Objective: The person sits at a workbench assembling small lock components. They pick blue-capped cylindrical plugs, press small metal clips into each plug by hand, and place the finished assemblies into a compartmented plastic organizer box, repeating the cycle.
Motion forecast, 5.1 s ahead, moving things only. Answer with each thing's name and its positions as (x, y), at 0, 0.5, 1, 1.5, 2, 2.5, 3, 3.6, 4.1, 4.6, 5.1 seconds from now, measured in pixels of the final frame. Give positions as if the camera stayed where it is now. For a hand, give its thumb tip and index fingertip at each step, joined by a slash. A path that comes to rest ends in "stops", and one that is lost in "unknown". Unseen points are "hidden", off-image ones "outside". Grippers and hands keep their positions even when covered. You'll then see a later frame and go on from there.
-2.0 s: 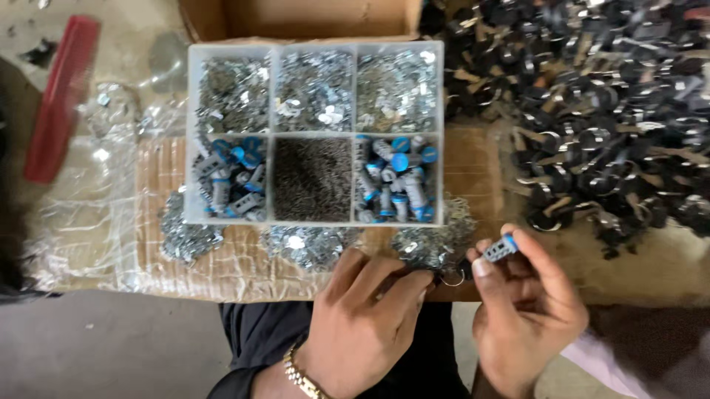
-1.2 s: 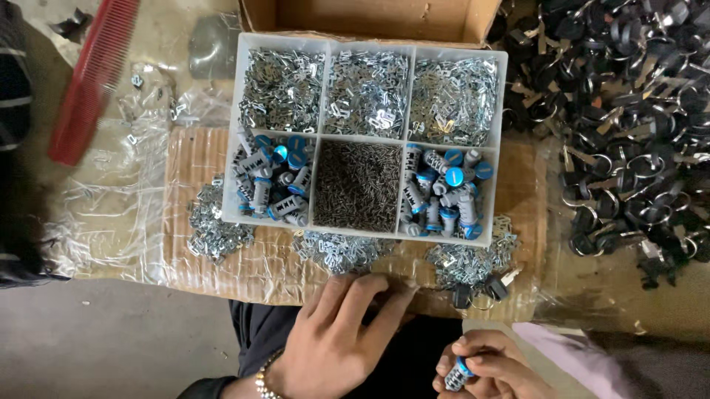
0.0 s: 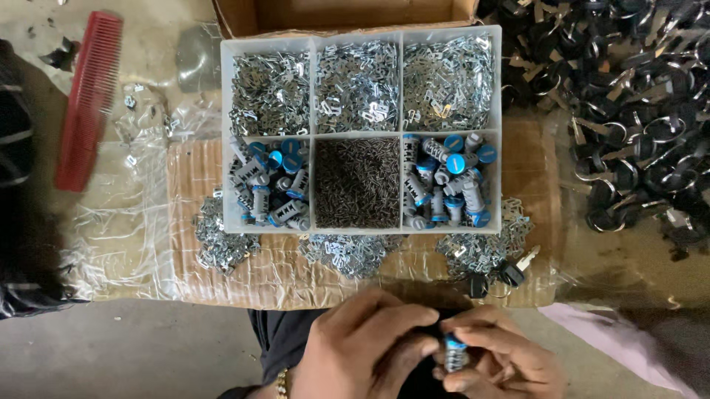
blue-capped grey lock plug: (454, 352) (480, 370) (414, 341) (379, 350) (411, 332) (417, 337) (419, 339) (420, 346) (413, 346) (426, 343) (477, 368)
left hand: (434, 334)/(428, 300) (397, 324)/(417, 292) (375, 356)/(370, 341) (350, 367)/(356, 354) (296, 301)/(265, 252) (284, 302)/(252, 255) (264, 276)/(259, 252) (291, 312)/(265, 268) (277, 338)/(285, 317) (396, 372)/(392, 354) (435, 325)/(438, 285)
right hand: (462, 383)/(474, 340) (476, 354)/(457, 334) (419, 364)/(424, 321) (404, 350)/(399, 332) (414, 314)/(396, 303) (430, 315)/(416, 309) (431, 316)/(420, 310) (437, 325)/(418, 315) (414, 330)/(398, 324) (430, 368)/(436, 331) (472, 390)/(490, 352)

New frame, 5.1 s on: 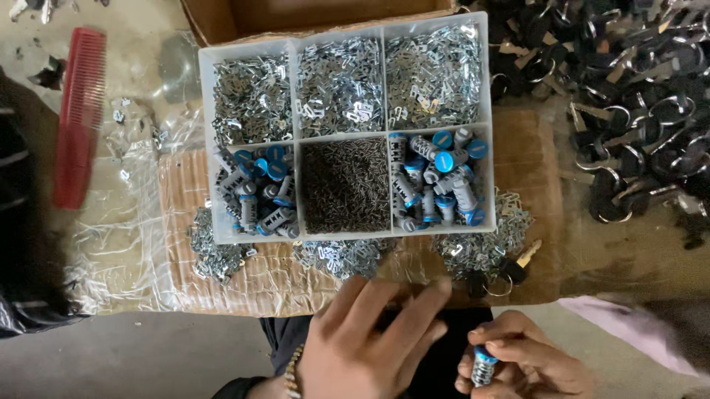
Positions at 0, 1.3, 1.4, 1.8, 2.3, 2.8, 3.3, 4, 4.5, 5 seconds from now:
blue-capped grey lock plug: (483, 366) (404, 345) (403, 346) (337, 392) (331, 358) (336, 342) (375, 340) (382, 360) (358, 347) (390, 354)
left hand: (435, 326)/(435, 286) (375, 364)/(379, 351) (399, 371)/(393, 363) (350, 371)/(385, 357) (301, 316)/(280, 275) (294, 316)/(289, 306) (381, 375)/(385, 353) (383, 338)/(378, 313) (386, 363)/(381, 353) (399, 362)/(388, 356)
right hand: (479, 388)/(495, 349) (434, 367)/(441, 323) (434, 364)/(441, 322) (412, 375)/(404, 355) (424, 367)/(412, 324) (415, 364)/(411, 318) (411, 357)/(412, 316) (439, 373)/(435, 327) (413, 368)/(419, 324) (412, 373)/(420, 325)

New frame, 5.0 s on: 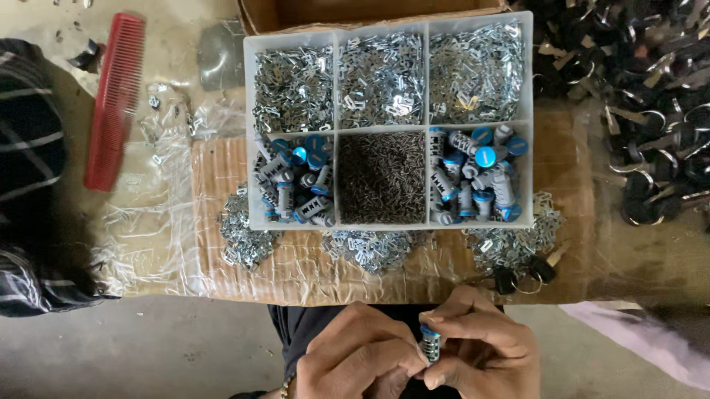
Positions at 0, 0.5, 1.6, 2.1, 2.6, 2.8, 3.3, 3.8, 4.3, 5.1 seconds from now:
blue-capped grey lock plug: (429, 344) (444, 339) (413, 317) (452, 335) (445, 239) (442, 191) outside stops
pair of black-headed keys on a ring: (525, 276) (525, 276) (339, 304) (399, 350) (370, 339) (383, 274) outside stops
blue-capped grey lock plug: hidden hidden hidden hidden hidden hidden (485, 146) (445, 152) (447, 162) (439, 182)
left hand: (424, 358)/(413, 352) (424, 368)/(434, 356) (370, 312)/(352, 302) (418, 351)/(415, 336) (406, 328)/(408, 304) (382, 345)/(387, 314) (372, 199)/(371, 192) (379, 187)/(380, 170) (400, 181)/(390, 160) (411, 189)/(396, 179)
right hand: (430, 372)/(439, 325) (441, 358)/(446, 316) (441, 319)/(441, 297) (455, 318)/(446, 315) (432, 319)/(427, 311) (424, 322)/(419, 308) (490, 146)/(490, 117) (463, 151)/(446, 127) (447, 184)/(459, 140) (441, 205)/(450, 166)

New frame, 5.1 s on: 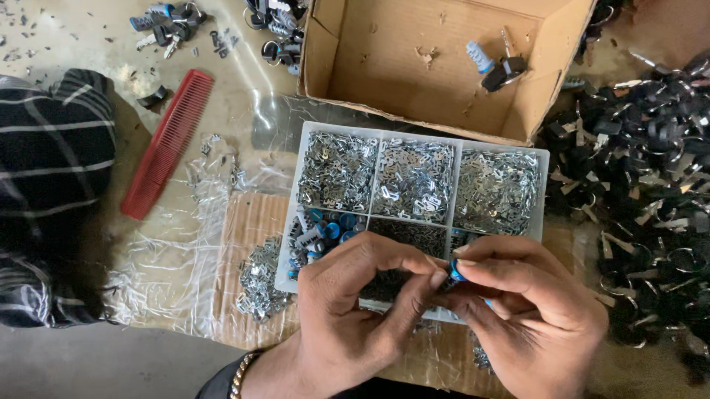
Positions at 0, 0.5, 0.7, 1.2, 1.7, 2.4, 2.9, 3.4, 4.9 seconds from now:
blue-capped grey lock plug: (454, 274) (457, 260) (456, 262) (453, 264) (457, 262) (448, 268) (442, 270) (456, 259) (462, 256)
left hand: (430, 279)/(419, 270) (425, 257)/(417, 250) (426, 279)/(429, 260) (424, 273)/(424, 256) (435, 274)/(434, 258) (423, 278)/(416, 262) (432, 275)/(416, 257) (432, 277)/(430, 262) (417, 267)/(423, 245)
right hand: (452, 293)/(466, 263) (454, 275)/(474, 240) (457, 277)/(475, 247) (458, 281)/(472, 252) (459, 281)/(476, 250) (452, 286)/(464, 258) (454, 285)/(463, 253) (456, 276)/(472, 241) (460, 274)/(477, 236)

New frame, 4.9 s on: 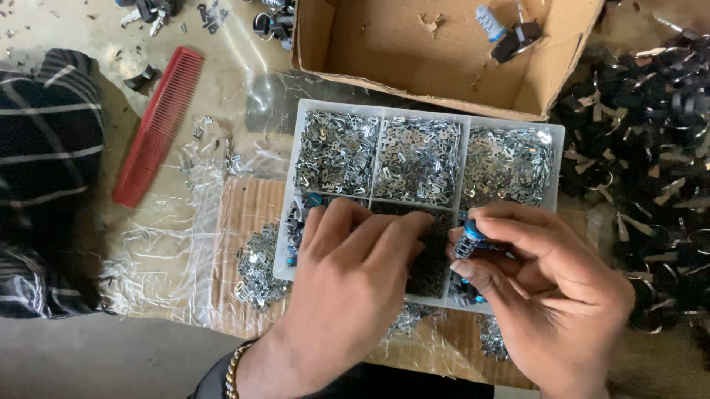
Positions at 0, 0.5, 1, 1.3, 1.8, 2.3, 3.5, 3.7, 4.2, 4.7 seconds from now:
blue-capped grey lock plug: (468, 239) (465, 251) (455, 258) (462, 251) (459, 254) (463, 265) (531, 390) (550, 398) outside (585, 343)
pair of black-headed keys on a ring: hidden hidden hidden hidden hidden hidden hidden hidden outside (532, 366)
left hand: (421, 252)/(428, 229) (443, 260)/(435, 240) (441, 266)/(425, 248) (435, 261)/(433, 247) (433, 257)/(423, 240) (438, 264)/(419, 254) (663, 211)/(666, 200) outside outside (423, 373)/(439, 360)
right hand: (466, 259)/(485, 219) (462, 268)/(480, 237) (458, 278)/(470, 245) (462, 269)/(478, 234) (461, 270)/(473, 241) (456, 279)/(481, 258) outside/(547, 388) outside outside (568, 376)/(612, 348)

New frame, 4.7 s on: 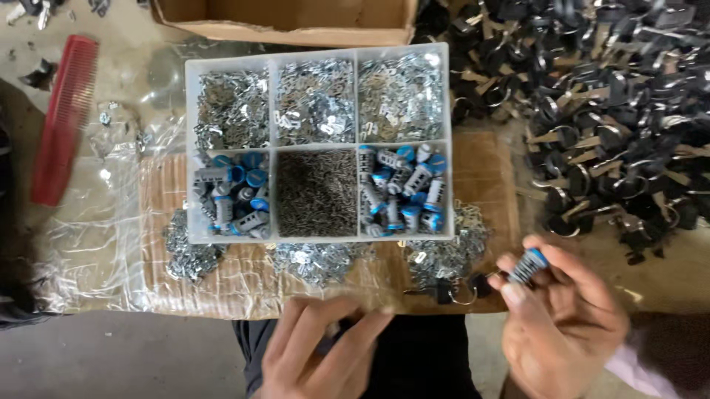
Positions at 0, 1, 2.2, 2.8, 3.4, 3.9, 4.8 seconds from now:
blue-capped grey lock plug: (527, 266) (436, 380) (401, 356) (467, 380) (414, 365) (368, 394) (392, 357)
left hand: (372, 321)/(381, 304) (347, 334)/(357, 313) (370, 367)/(370, 351) (403, 303)/(395, 266) (336, 353)/(342, 338) (346, 382)/(337, 349) (318, 341)/(304, 330)
right hand: (516, 300)/(550, 264) (458, 370)/(438, 352) (406, 383)/(409, 339) (483, 357)/(468, 350) (419, 396)/(424, 344) (380, 391)/(374, 377) (394, 374)/(402, 321)

